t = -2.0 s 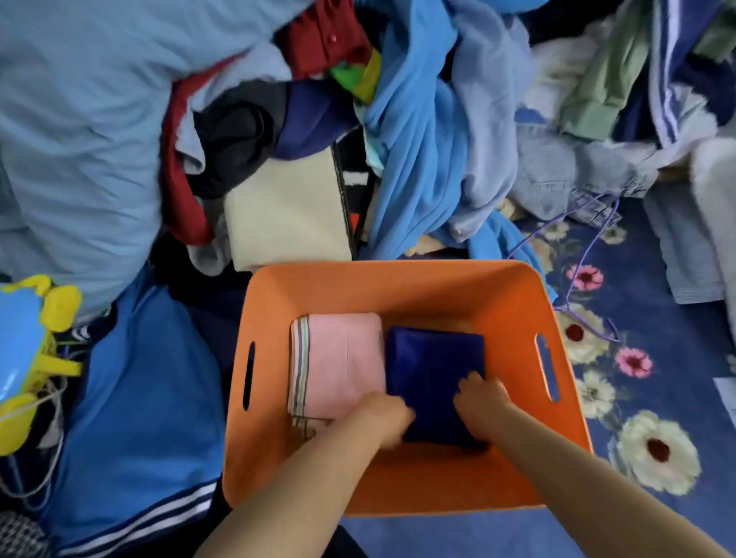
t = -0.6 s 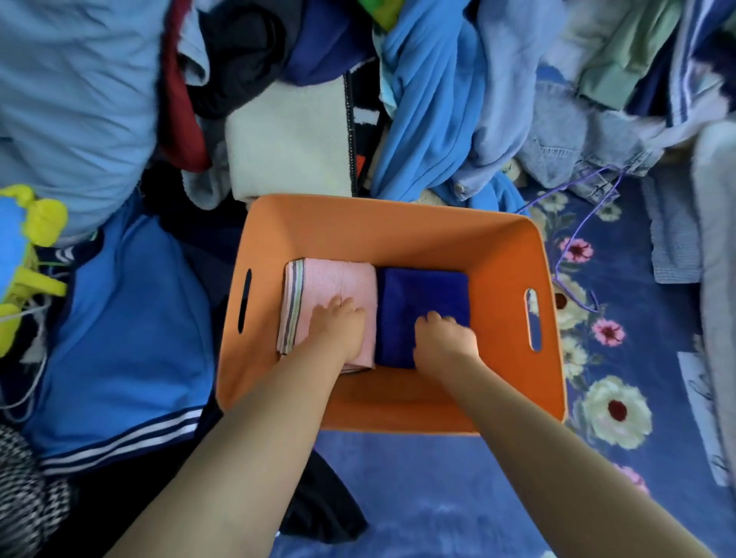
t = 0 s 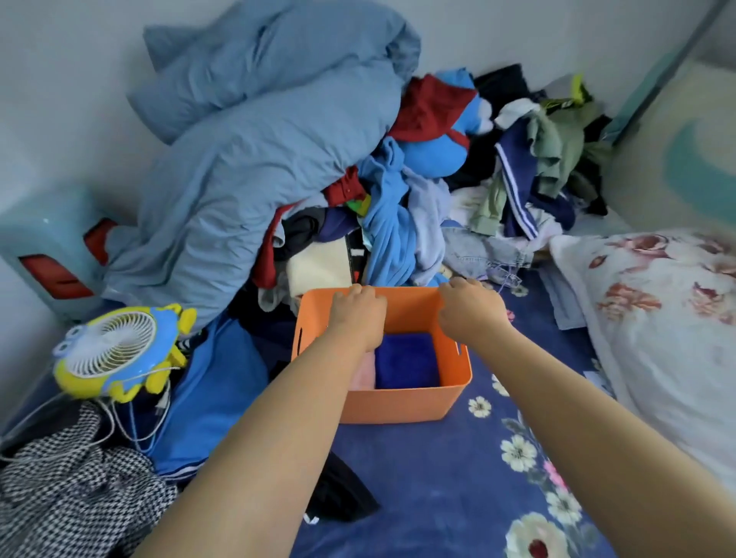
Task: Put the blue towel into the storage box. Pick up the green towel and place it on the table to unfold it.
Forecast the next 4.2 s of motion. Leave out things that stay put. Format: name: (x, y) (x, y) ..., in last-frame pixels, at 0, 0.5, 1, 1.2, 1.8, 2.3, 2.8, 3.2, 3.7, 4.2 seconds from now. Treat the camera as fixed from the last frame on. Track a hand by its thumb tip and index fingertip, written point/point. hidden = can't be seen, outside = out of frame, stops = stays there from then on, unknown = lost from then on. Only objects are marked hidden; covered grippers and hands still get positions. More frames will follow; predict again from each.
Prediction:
left hand: (374, 319)/(377, 301) (549, 464)/(535, 417) unknown
right hand: (447, 302)/(445, 293) outside/(727, 468) unknown

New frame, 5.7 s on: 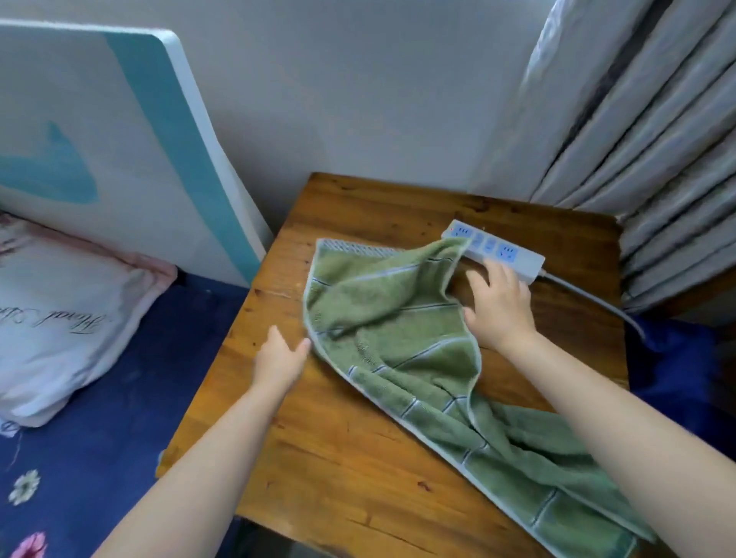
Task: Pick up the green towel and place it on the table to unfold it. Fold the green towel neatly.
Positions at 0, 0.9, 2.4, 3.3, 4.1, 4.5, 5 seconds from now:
green striped towel: (443, 385) (417, 372) (356, 387) (363, 378) (366, 364) (354, 397) (362, 376)
left hand: (305, 337)/(274, 326) (339, 385)/(340, 392) (243, 395)/(225, 401) (312, 304)/(312, 304) (317, 294)/(321, 297) (290, 326)/(288, 335) (327, 273)/(328, 271)
right hand: (464, 303)/(471, 272) (492, 367)/(484, 374) (529, 513)/(539, 523) (457, 333)/(455, 337) (446, 309)/(444, 323) (447, 373)/(448, 372) (471, 344)/(465, 346)

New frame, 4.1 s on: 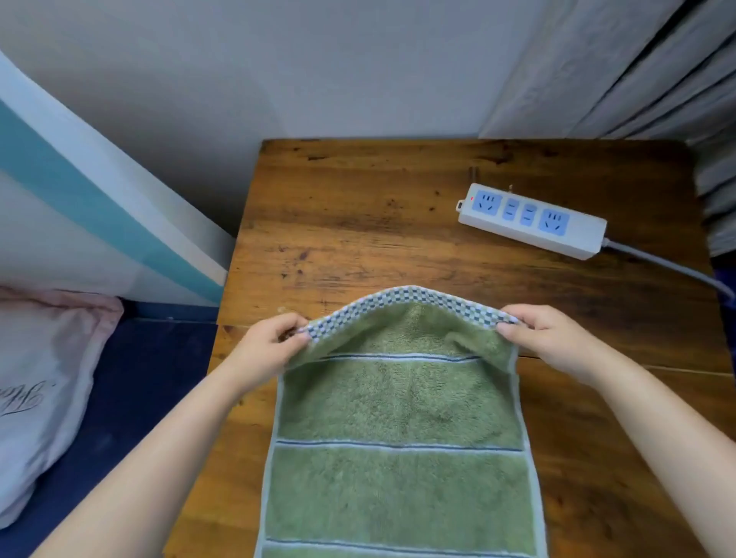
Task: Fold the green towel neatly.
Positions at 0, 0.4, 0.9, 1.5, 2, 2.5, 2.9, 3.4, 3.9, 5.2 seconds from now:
green striped towel: (400, 431) (395, 485) (395, 438) (398, 412) (397, 440) (392, 449) (391, 474) (373, 486) (358, 461) (364, 440)
left hand: (308, 332)/(316, 339) (281, 388)/(282, 400) (317, 300)/(317, 294) (319, 325)/(334, 309) (333, 312)/(336, 316) (304, 317)/(300, 322) (267, 370)/(276, 363) (218, 384)/(229, 371) (213, 344)/(218, 342) (229, 338)/(231, 339)
right hand: (492, 325)/(492, 344) (514, 424)/(518, 428) (534, 369)/(521, 365) (413, 309)/(418, 301) (455, 378)/(432, 362) (449, 341)/(449, 301) (474, 364)/(486, 364) (422, 335)/(400, 341) (431, 284)/(431, 269) (442, 299)/(436, 299)

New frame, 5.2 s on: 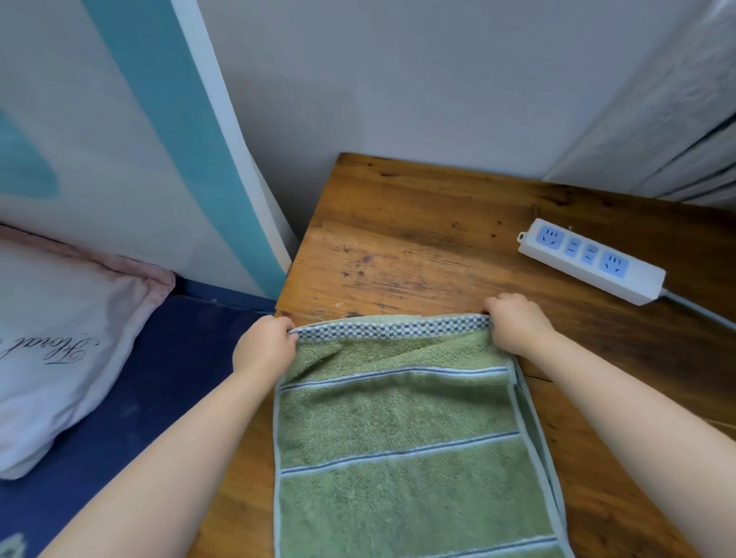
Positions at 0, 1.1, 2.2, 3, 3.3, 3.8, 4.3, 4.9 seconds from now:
green striped towel: (408, 443) (509, 98) (465, 325) (420, 479) (424, 448) (432, 407) (427, 398) (428, 399)
left hand: (292, 321)/(290, 323) outside/(192, 11) (265, 357)/(268, 355) outside (279, 485)/(272, 492) (329, 321)/(332, 320) (335, 313)/(324, 303) (375, 417)/(355, 390)
right hand: (499, 319)/(491, 319) outside (711, 459)/(684, 440) outside (576, 539)/(578, 540) (577, 371)/(568, 364) (551, 354)/(558, 340) (432, 446)/(439, 415)

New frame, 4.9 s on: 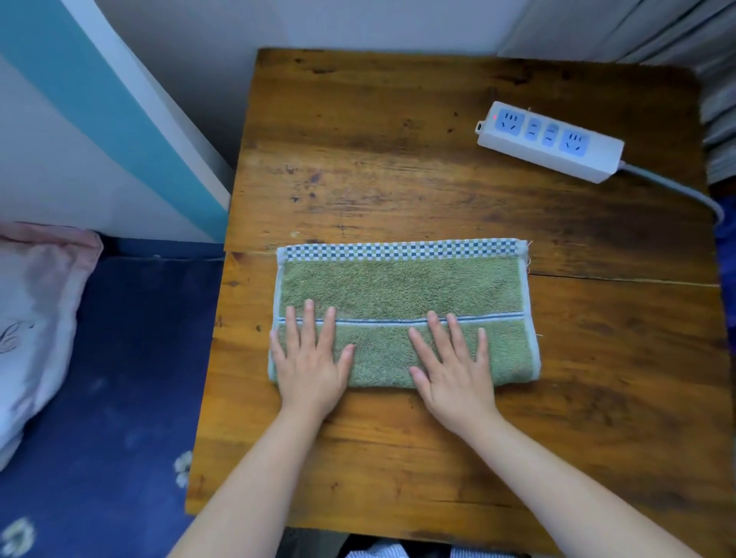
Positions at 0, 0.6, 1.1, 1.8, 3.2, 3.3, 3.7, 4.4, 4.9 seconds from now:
green striped towel: (403, 313) (401, 311) (401, 311) (404, 314) (348, 309) (349, 309) (328, 310) (342, 314) (325, 357)
left hand: (353, 339)/(329, 319) (416, 378)/(398, 350) (431, 304)/(402, 258) (409, 291)/(383, 249) (314, 335)/(306, 331) (314, 329)/(305, 314) (254, 355)/(245, 347) (304, 383)/(311, 356) (278, 431)/(281, 390)
right hand: (412, 354)/(415, 326) (498, 371)/(500, 321) (505, 329)/(538, 304) (496, 309)/(506, 299) (381, 385)/(374, 322) (384, 381)/(378, 322) (367, 435)/(349, 367) (388, 365)/(359, 327) (404, 414)/(363, 352)

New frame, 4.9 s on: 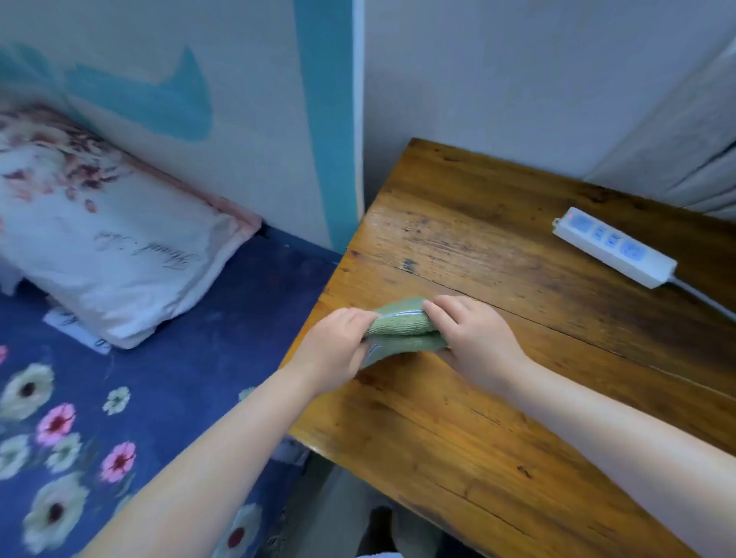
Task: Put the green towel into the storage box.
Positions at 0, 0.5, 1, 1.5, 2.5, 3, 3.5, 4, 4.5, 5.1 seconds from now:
green striped towel: (400, 327) (170, 524) outside outside outside outside outside outside outside outside
left hand: (369, 340)/(373, 325) outside outside outside outside outside outside outside outside outside
right hand: (448, 377)/(434, 321) (169, 475)/(173, 468) outside outside outside outside outside outside outside outside

